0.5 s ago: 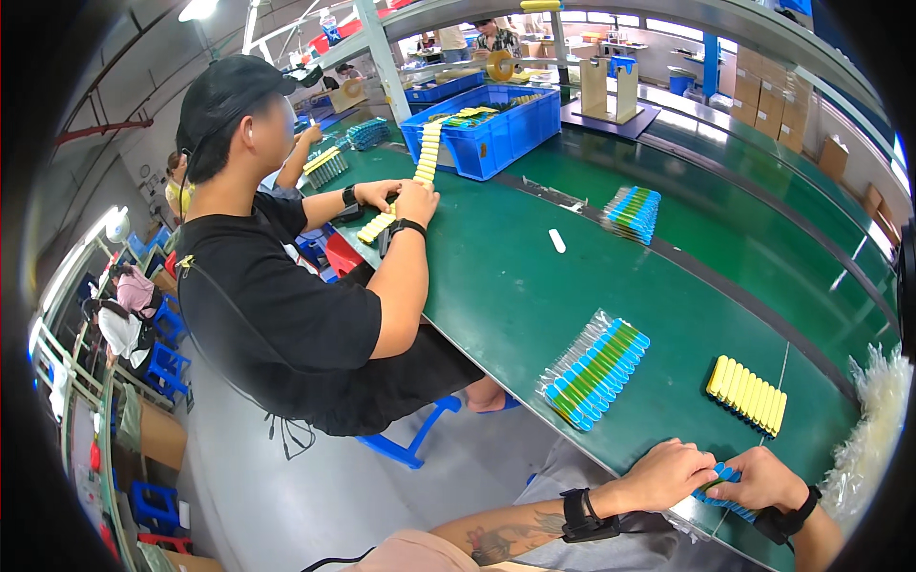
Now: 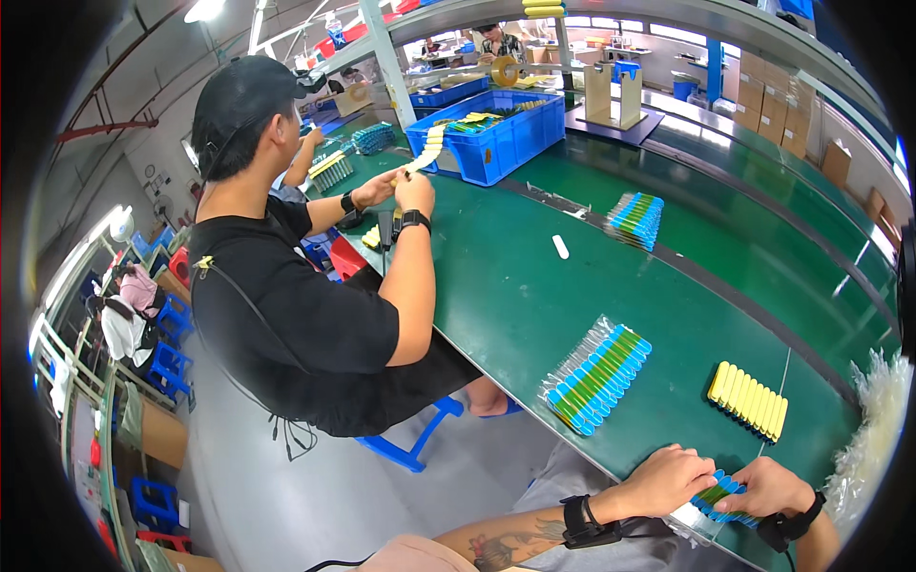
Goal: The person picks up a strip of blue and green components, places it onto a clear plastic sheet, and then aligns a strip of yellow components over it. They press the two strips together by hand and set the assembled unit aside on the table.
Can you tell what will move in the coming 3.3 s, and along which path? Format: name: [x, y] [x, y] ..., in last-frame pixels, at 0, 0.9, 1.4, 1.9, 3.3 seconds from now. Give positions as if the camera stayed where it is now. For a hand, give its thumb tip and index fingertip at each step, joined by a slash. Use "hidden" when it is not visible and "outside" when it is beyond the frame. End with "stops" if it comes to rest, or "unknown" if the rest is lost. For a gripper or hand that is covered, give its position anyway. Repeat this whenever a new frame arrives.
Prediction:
blue and green component strip: [721, 498] [725, 508] [722, 505] [724, 517] [615, 379]
left hand: [712, 481]/[700, 485] [711, 480]/[698, 484] [694, 502]/[717, 470] [679, 523]/[695, 513] [680, 456]/[687, 446]
right hand: [717, 514]/[728, 503] [738, 503]/[749, 510] [721, 554]/[747, 509] [747, 549]/[752, 550] [685, 500]/[697, 485]

